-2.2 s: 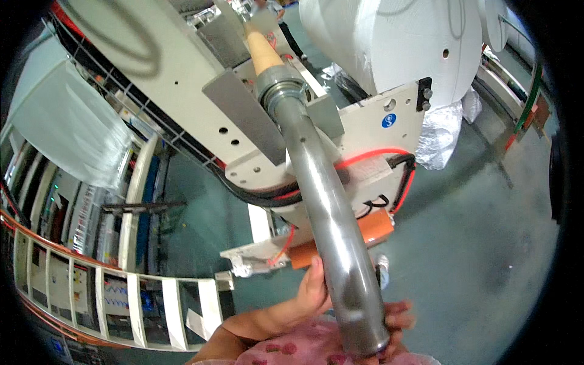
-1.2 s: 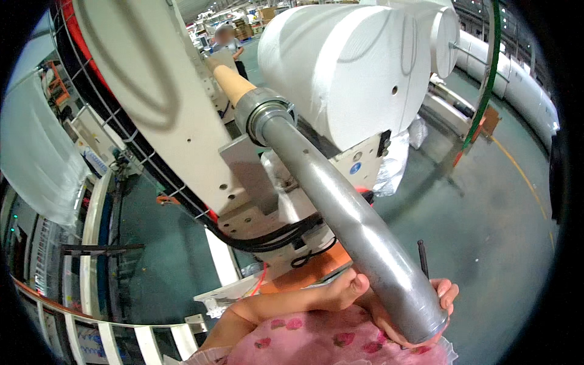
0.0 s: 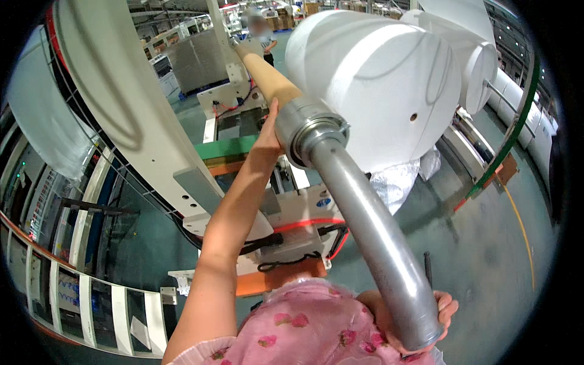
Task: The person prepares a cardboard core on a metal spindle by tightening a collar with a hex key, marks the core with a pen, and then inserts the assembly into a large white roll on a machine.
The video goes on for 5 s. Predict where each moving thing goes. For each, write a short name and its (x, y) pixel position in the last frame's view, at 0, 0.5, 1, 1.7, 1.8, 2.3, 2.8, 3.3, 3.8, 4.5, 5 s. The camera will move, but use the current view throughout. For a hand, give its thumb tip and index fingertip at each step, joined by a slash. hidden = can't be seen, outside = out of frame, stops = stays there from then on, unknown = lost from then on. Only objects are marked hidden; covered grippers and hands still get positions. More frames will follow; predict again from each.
long steel spindle: (374, 228) (386, 319) (351, 330) (343, 294) stops
brown cardboard core tube: (267, 78) (296, 143) (296, 176) (297, 172) (297, 172) (297, 172) (297, 172) (297, 172) (297, 172) (297, 172) (305, 170)
stepped steel collar: (309, 128) (358, 241) (331, 271) (323, 261) (329, 273) (328, 296) (371, 363) (348, 351) (349, 349) (356, 351) (356, 351)
black hex key: (428, 270) (405, 289) (367, 308) (372, 242) (380, 252) (384, 278) outside (358, 352) (351, 360) (414, 319) (347, 194)
left hand: (277, 99)/(306, 103) (301, 195)/(351, 202) (293, 237)/(332, 243) (295, 258)/(315, 251) (295, 270)/(314, 260) (306, 299)/(322, 290) (348, 359)/(352, 358) (341, 342)/(342, 344) (341, 343)/(337, 345) (311, 323)/(317, 317) (307, 210)/(338, 204)
right hand: (427, 342)/(434, 329) (405, 355)/(413, 344) (370, 349)/(369, 325) (356, 233)/(350, 243) (359, 245)/(351, 251) (372, 277)/(359, 281) (381, 358)/(376, 364) (357, 349)/(352, 352) (353, 351)/(349, 354) (408, 311)/(409, 314) (336, 205)/(347, 196)

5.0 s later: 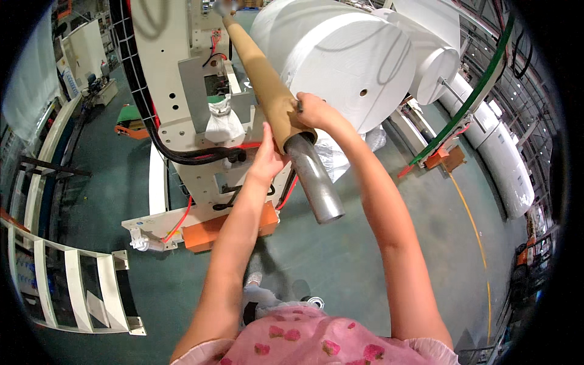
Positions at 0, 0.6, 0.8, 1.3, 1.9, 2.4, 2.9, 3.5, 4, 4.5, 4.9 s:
brown cardboard core tube: (267, 87) (257, 70) (258, 70) (262, 72) (264, 71) (262, 69) (262, 71) (261, 68) (271, 89) (289, 123) (300, 135)
black hex key: (300, 107) (287, 105) (288, 106) (286, 104) (308, 118) (310, 119) (306, 116) (303, 112) (320, 164) (352, 229) (364, 267)
right hand: (292, 113)/(300, 111) (274, 112)/(288, 115) (275, 112)/(286, 115) (273, 109)/(285, 114) (286, 120)/(300, 121) (288, 122)/(301, 124) (286, 119)/(302, 122) (285, 118)/(298, 122) (305, 160)/(320, 166) (342, 218)/(349, 224) (355, 254)/(366, 254)

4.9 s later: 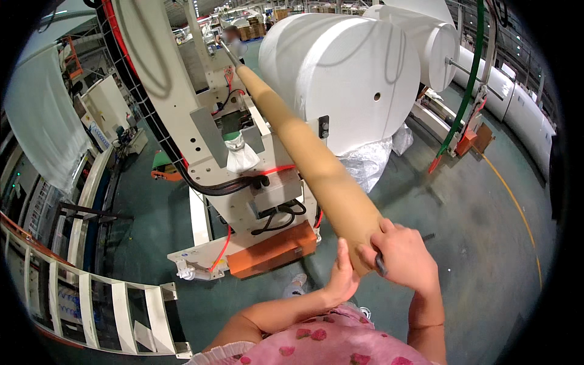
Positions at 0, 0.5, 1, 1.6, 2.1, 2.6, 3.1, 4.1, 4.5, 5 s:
brown cardboard core tube: (306, 153) (331, 169) (333, 159) (294, 144) (461, 183) (477, 311) stops
stepped steel collar: (365, 314) (365, 314) (365, 314) (365, 314) (365, 314) (365, 314) (365, 314) (365, 314) (361, 323) (415, 290)
black hex key: (381, 265) (419, 285) (413, 292) (354, 323) outside (421, 354) (391, 351) (346, 341) (344, 344) (375, 328)
left hand: (337, 242)/(366, 236) (376, 270)/(391, 259) (314, 156)/(332, 155) (324, 193)/(343, 202) (476, 265)/(479, 279) (430, 312)/(430, 311) (308, 276)/(305, 279) (336, 314)/(330, 317) (340, 317)/(338, 324) (365, 305)/(366, 308)
right hand: (369, 253)/(382, 251) (399, 272)/(407, 272) (421, 272)/(415, 285) (362, 317)/(355, 320) outside/(362, 361) (441, 349)/(436, 348) (342, 352)/(337, 354) (354, 331)/(350, 332) (340, 339)/(337, 341) (377, 328)/(373, 325)

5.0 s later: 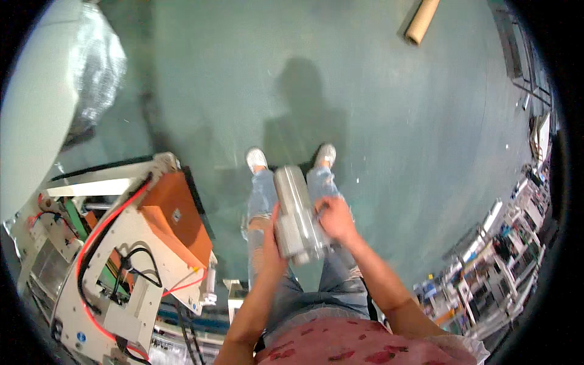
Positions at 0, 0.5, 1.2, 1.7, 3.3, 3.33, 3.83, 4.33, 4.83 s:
stepped steel collar: (297, 221) outside hidden hidden hidden hidden hidden hidden hidden
black hex key: (322, 210) (351, 333) (452, 53) hidden hidden hidden hidden hidden hidden
left hand: (274, 222)/(281, 205) (247, 300)/(295, 278) (361, 22)/(428, 95) (62, 23)/(81, 11) unknown
right hand: (323, 210)/(316, 207) (346, 333)/(348, 326) outside/(425, 5) (79, 0)/(77, 9) unknown

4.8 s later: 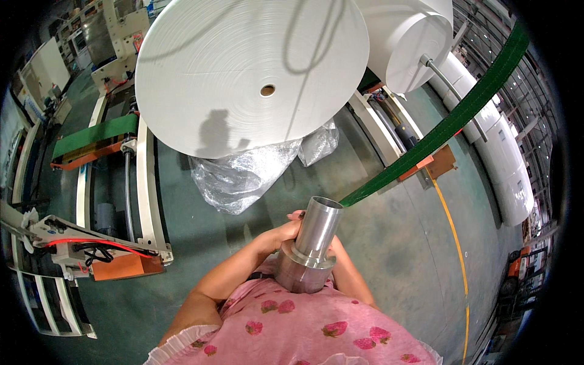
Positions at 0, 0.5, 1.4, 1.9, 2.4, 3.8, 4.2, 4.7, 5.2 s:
stepped steel collar: (309, 250) (307, 250) (296, 244) (291, 239) (291, 231) (307, 234) (305, 240) (289, 242) (266, 241)
left hand: (313, 225)/(319, 228) (312, 224)/(319, 230) (302, 215)/(311, 223) (297, 214)/(310, 228) (296, 208)/(305, 218) (306, 211)/(314, 215) (309, 221)/(318, 230) (290, 218)/(298, 225) (267, 217)/(276, 226)
right hand: (306, 223)/(296, 215) (304, 223)/(294, 215) (292, 221)/(280, 218) (292, 227)/(276, 231) (296, 216)/(281, 220) (299, 214)/(287, 213) (298, 218)/(286, 216) (283, 222)/(272, 218) (262, 221)/(251, 215)

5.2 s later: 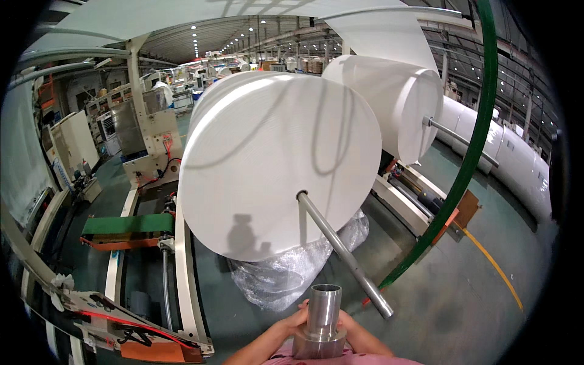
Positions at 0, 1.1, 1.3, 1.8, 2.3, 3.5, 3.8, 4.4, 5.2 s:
stepped steel collar: (321, 327) (319, 329) (322, 331) (374, 340) outside (398, 362) (391, 354) (354, 289) (314, 231)
black hex key: hidden hidden hidden (405, 335) (423, 363) (412, 349) (406, 339) (367, 269) (367, 287)
left hand: (319, 307)/(328, 313) (326, 307)/(338, 316) (329, 302)/(343, 313) (370, 308)/(385, 323) (388, 343)/(394, 353) (385, 352)/(388, 357) (376, 343)/(381, 349) (335, 270)/(342, 275) (326, 247)/(318, 255)
right hand: (317, 310)/(305, 306) (321, 302)/(317, 302) (334, 299)/(332, 303) (404, 320)/(392, 328) (423, 352)/(411, 363) (406, 349)/(400, 355) (399, 340)/(395, 345) (366, 270)/(365, 272) (367, 287)/(365, 287)

